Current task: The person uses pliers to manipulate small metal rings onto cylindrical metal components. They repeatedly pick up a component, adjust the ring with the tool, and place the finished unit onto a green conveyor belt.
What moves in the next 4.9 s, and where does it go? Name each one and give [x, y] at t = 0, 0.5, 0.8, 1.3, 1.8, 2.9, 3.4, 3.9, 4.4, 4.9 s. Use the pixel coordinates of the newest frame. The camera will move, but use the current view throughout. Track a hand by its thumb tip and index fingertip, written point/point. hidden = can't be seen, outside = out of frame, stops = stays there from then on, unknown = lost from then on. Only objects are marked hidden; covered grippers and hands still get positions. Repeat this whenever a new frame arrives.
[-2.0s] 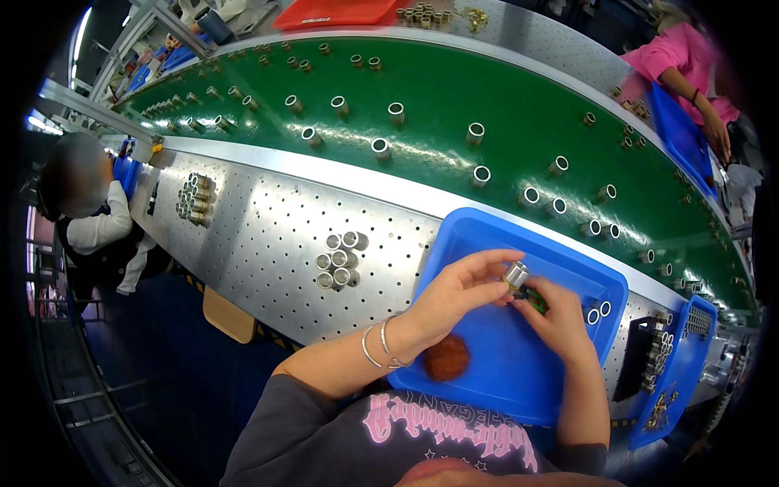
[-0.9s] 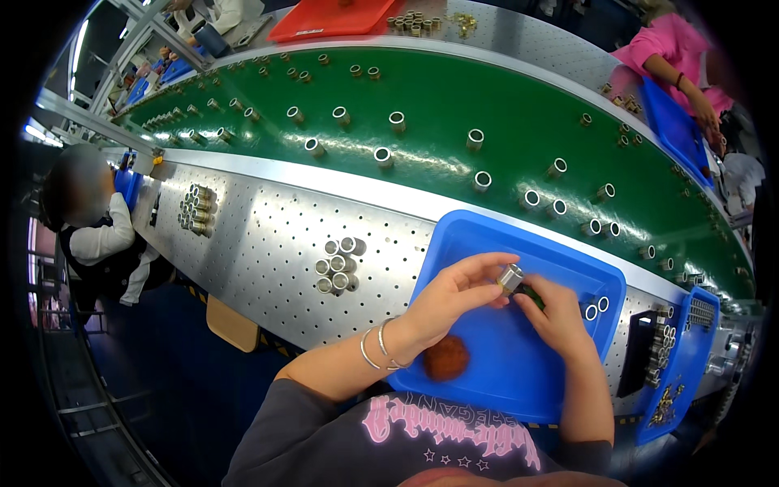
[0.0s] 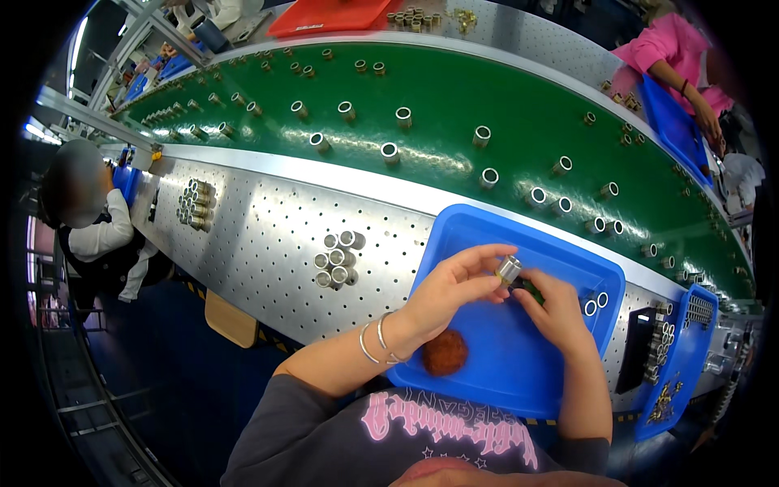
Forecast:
green-handled snips: [529, 289] [530, 289] [528, 290] [526, 291] [541, 285] [531, 330] [533, 330] [531, 328] [523, 321] [535, 328]
silver metal cylinder with brass base: [508, 270] [509, 270] [507, 272] [507, 274] [505, 263] [501, 302] [502, 303] [501, 303] [500, 302] [502, 308]
left hand: [498, 283]/[512, 250] [498, 283]/[512, 250] [496, 284]/[510, 251] [496, 283]/[508, 252] [493, 274]/[503, 243] [495, 320]/[500, 278] [496, 321]/[502, 279] [496, 322]/[502, 281] [495, 317]/[504, 281] [496, 316]/[507, 285]
right hand: [518, 293]/[520, 276] [517, 294]/[521, 276] [516, 294]/[520, 277] [517, 295]/[520, 277] [528, 288]/[533, 271] [523, 333]/[526, 320] [522, 332]/[525, 319] [522, 329]/[526, 318] [506, 327]/[514, 312] [523, 325]/[530, 311]

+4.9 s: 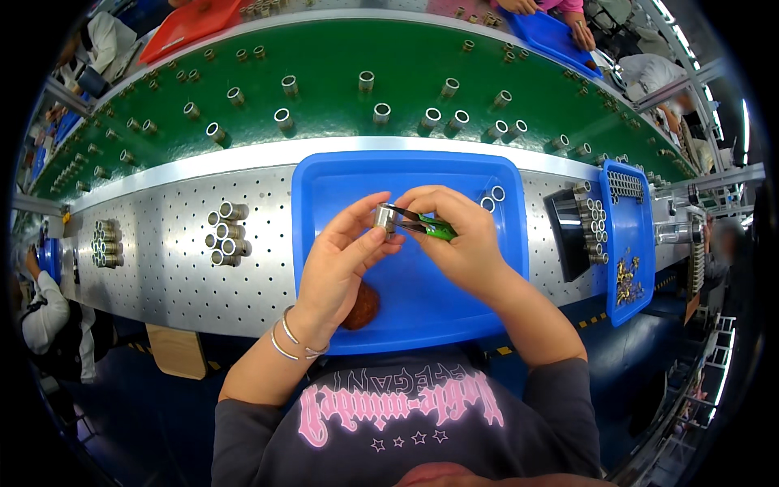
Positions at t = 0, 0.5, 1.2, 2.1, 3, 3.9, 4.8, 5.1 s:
green-handled snips: [426, 225] [435, 225] [455, 234] [433, 238] [442, 238] [437, 241] [388, 115] [504, 103]
silver metal cylinder with brass base: [385, 218] [383, 219] [394, 236] [381, 222] [387, 221] [386, 226] [388, 118] [400, 121]
left hand: [379, 226]/[383, 196] [386, 236]/[386, 198] [393, 250]/[402, 207] [389, 245]/[377, 196] [390, 242]/[381, 201] [397, 254]/[382, 203] [394, 285]/[406, 256] [380, 262]/[391, 238]
right hand: [413, 227]/[412, 209] [417, 226]/[414, 209] [437, 236]/[433, 214] [415, 243]/[414, 225] [427, 248]/[429, 224] [421, 249]/[419, 233] [385, 119]/[388, 112] [493, 98]/[493, 97]

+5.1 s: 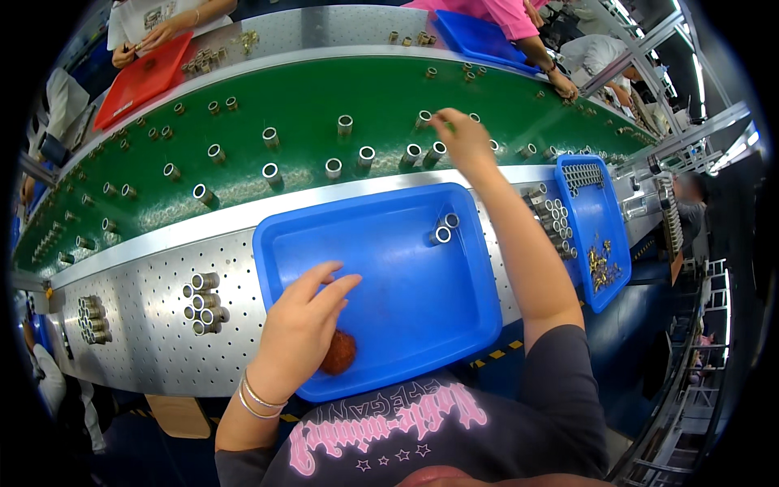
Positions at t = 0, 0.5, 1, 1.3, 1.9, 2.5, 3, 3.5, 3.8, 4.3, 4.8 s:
green-handled snips: [446, 125] [485, 120] [382, 237] [394, 257] [385, 258] [379, 280] [394, 248] [407, 254] [394, 249] [405, 199] [447, 229]
silver metal cylinder with brass base: [472, 118] [476, 123] [352, 263] [342, 274] [321, 281] [327, 282] [331, 287] [320, 278] [322, 279] [331, 288] [318, 279]
left hand: [346, 310]/[352, 287] [358, 298]/[359, 288] [355, 286]/[345, 243] [346, 295]/[336, 255] [320, 298]/[317, 260] [333, 301]/[314, 254] [329, 305]/[322, 259] [314, 290]/[315, 255] [316, 292]/[316, 255] [330, 308]/[321, 261] [318, 299]/[309, 256]
right hand: [433, 123]/[434, 121] [474, 121]/[480, 118] [363, 255]/[364, 253] [357, 271]/[351, 255] [350, 283]/[351, 280] [351, 289]/[344, 270] [361, 260]/[363, 249] [361, 276]/[362, 273] [354, 269]/[355, 269] [373, 203]/[373, 208] [410, 233]/[406, 235]

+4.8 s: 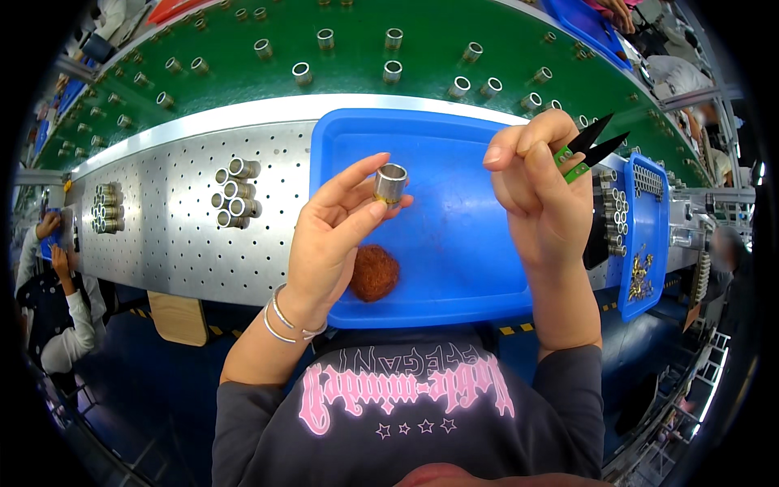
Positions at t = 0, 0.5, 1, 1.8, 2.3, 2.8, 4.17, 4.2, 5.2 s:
green-handled snips: [577, 156] [607, 155] [411, 192] [458, 188] [465, 140] [432, 187] [428, 194] [430, 194] [444, 187]
silver metal cylinder with brass base: [389, 183] [399, 194] [380, 181] [379, 175] [373, 171] [365, 165] [383, 177] stops
left hand: [384, 205]/[384, 156] [393, 213]/[394, 167] [380, 200]/[378, 153] [376, 195]/[372, 153] [370, 188]/[369, 152] [360, 182]/[358, 148] [379, 193]/[376, 155] [378, 193]/[377, 155] [386, 193]/[386, 155]
right hand: [537, 147]/[527, 149] [563, 140]/[531, 125] [399, 202]/[389, 173] [420, 194]/[409, 176] [426, 155]/[430, 92] [414, 201]/[414, 166] [412, 203]/[416, 185] [414, 202]/[417, 184] [428, 190]/[423, 167]

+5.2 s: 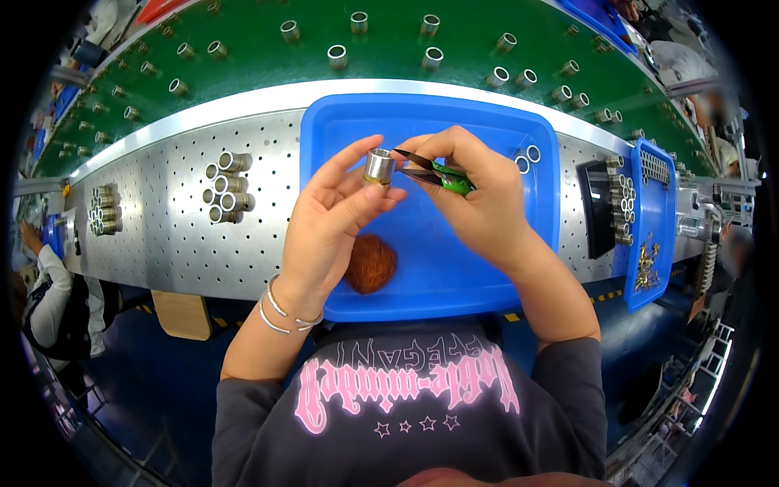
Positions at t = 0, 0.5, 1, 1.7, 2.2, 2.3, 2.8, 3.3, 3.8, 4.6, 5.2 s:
green-handled snips: [439, 174] [442, 191] [463, 168] [426, 185] [500, 149] [534, 100] [588, 76] [501, 122] [422, 200] [447, 182] [442, 183]
silver metal cylinder with brass base: [379, 167] [380, 178] [366, 163] [370, 164] [345, 109] [324, 77] [325, 62] stops
silver metal cylinder with brass base: [568, 67] [568, 67] [568, 67] [568, 67] [568, 67] [568, 67] [581, 72] [470, 121] [403, 182] [372, 189] [380, 211]
left hand: [377, 182]/[377, 141] [385, 197]/[387, 150] [372, 184]/[365, 137] [379, 193]/[362, 138] [332, 112]/[347, 115] [315, 76]/[323, 83] [329, 87]/[332, 75] [424, 168]/[430, 122] [391, 206]/[386, 144] [375, 203]/[370, 148] [375, 218]/[376, 155]
right hand: [422, 178]/[415, 154] [425, 193]/[421, 172] [423, 180]/[430, 144] [407, 190]/[405, 174] [464, 143]/[466, 135] [512, 95]/[505, 96] [582, 75]/[586, 72] [477, 122]/[474, 119] [404, 204]/[399, 186] [409, 193]/[413, 173] [406, 193]/[409, 191]

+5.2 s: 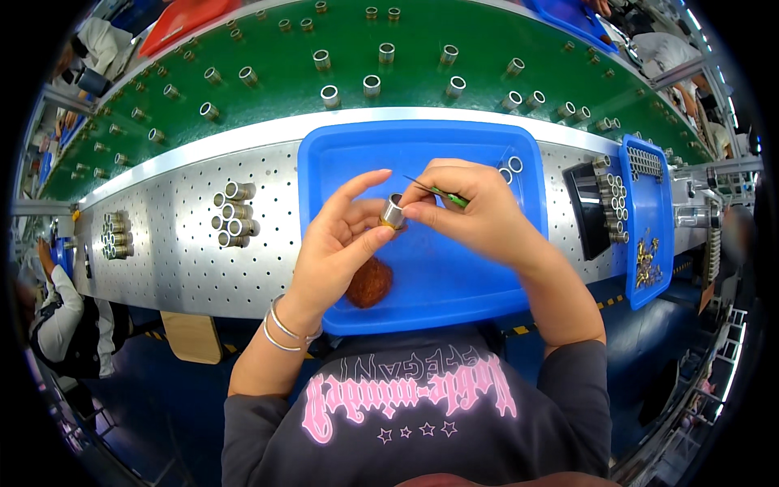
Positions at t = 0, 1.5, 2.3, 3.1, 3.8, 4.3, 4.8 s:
green-handled snips: [443, 195] [476, 105] [548, 130] [400, 199] [407, 204] [400, 202] [416, 195]
silver metal cylinder with brass base: [394, 212] [384, 211] [369, 208] [342, 190] [346, 194] [355, 192] [359, 194]
left hand: [387, 229]/[384, 175] [382, 229]/[380, 179] [375, 222]/[374, 184] [346, 205]/[339, 166] [350, 211]/[342, 170] [354, 205]/[351, 168] [355, 198]/[360, 168]
right hand: [413, 205]/[415, 204] [447, 100]/[435, 107] [518, 114]/[480, 119] [385, 209]/[386, 192] [389, 211]/[390, 197] [383, 214]/[385, 195] [398, 202]/[397, 182]

